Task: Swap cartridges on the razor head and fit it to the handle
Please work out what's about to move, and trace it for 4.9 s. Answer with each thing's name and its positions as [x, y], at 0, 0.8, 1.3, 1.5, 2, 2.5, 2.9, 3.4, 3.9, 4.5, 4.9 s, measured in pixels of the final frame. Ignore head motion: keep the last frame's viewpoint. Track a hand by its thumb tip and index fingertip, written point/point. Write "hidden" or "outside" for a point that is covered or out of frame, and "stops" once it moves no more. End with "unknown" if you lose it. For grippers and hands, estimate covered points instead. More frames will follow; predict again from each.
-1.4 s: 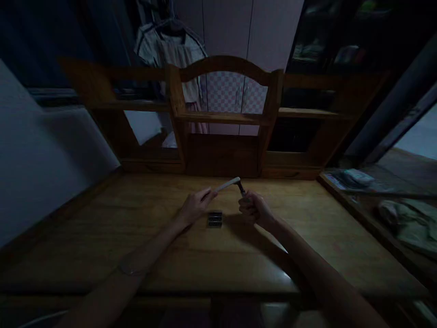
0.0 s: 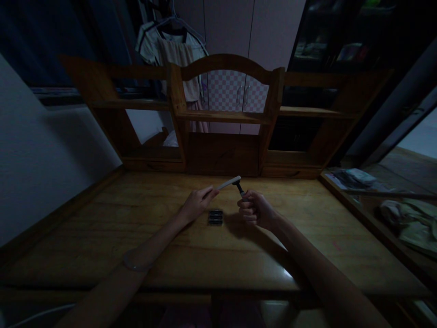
white toothbrush: [223, 185] [224, 185] [221, 184] [218, 181] [215, 180] [218, 183] [218, 182] [221, 187] [218, 184] [220, 185] [214, 179]
black and silver razor: [242, 194] [247, 192] [253, 186] [254, 187] [250, 186] [240, 192] [244, 189] stops
right hand: [246, 196]/[254, 203] [246, 194]/[254, 202] [255, 186]/[260, 196] [252, 188]/[257, 196] [248, 185]/[252, 199] [240, 192]/[243, 204] [243, 189]/[246, 201] [242, 190]/[247, 199] [242, 191]/[246, 196] [244, 190]/[244, 190] [244, 190]/[244, 191]

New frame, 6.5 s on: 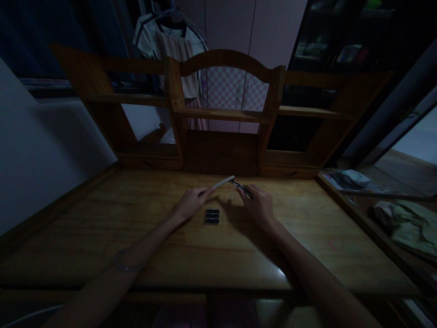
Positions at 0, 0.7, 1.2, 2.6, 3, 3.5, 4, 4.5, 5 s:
white toothbrush: [216, 186] [212, 179] [212, 177] [213, 178] [215, 183] stops
left hand: [214, 191]/[212, 199] [209, 186]/[203, 197] [207, 185]/[200, 196] [209, 187]/[207, 195] [209, 188]/[204, 199] [210, 188]/[204, 199] [212, 190]/[206, 200] stops
right hand: [240, 190]/[241, 190] [242, 189]/[246, 196] [241, 192]/[244, 200] [241, 191]/[244, 199] [242, 190]/[245, 198] [242, 190]/[244, 201] [244, 188]/[245, 200] stops

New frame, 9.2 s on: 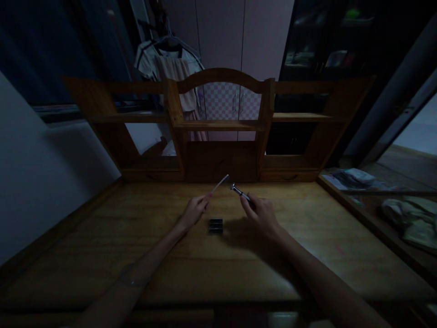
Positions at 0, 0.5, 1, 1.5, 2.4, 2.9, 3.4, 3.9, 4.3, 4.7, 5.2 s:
white toothbrush: [215, 188] [221, 194] [223, 196] [223, 195] [218, 190] [224, 198] stops
black and silver razor: [243, 195] [245, 196] [245, 196] [245, 193] [248, 197] [248, 202] [245, 204] stops
left hand: [212, 196]/[208, 209] [215, 200]/[209, 213] [217, 202]/[209, 214] [216, 201]/[209, 215] [215, 198]/[214, 203] [219, 204]/[217, 210] stops
right hand: [243, 200]/[246, 207] [244, 198]/[248, 207] [243, 198]/[247, 207] [244, 196]/[248, 205] [249, 189]/[245, 201] [246, 194]/[243, 203] [243, 195]/[242, 207] [243, 195]/[241, 208] [242, 196]/[244, 208] [237, 202]/[240, 212] [237, 201]/[239, 209]

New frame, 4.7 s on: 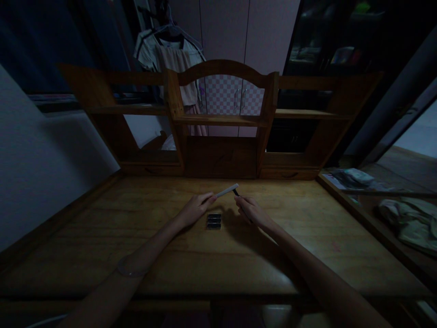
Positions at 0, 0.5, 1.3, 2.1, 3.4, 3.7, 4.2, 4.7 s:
white toothbrush: [221, 193] [221, 191] [221, 192] [222, 194] [212, 181] [222, 190] stops
left hand: [216, 198]/[215, 204] [216, 197]/[214, 205] [216, 197]/[214, 205] [216, 199]/[214, 205] [210, 190]/[209, 197] [216, 196]/[214, 203] stops

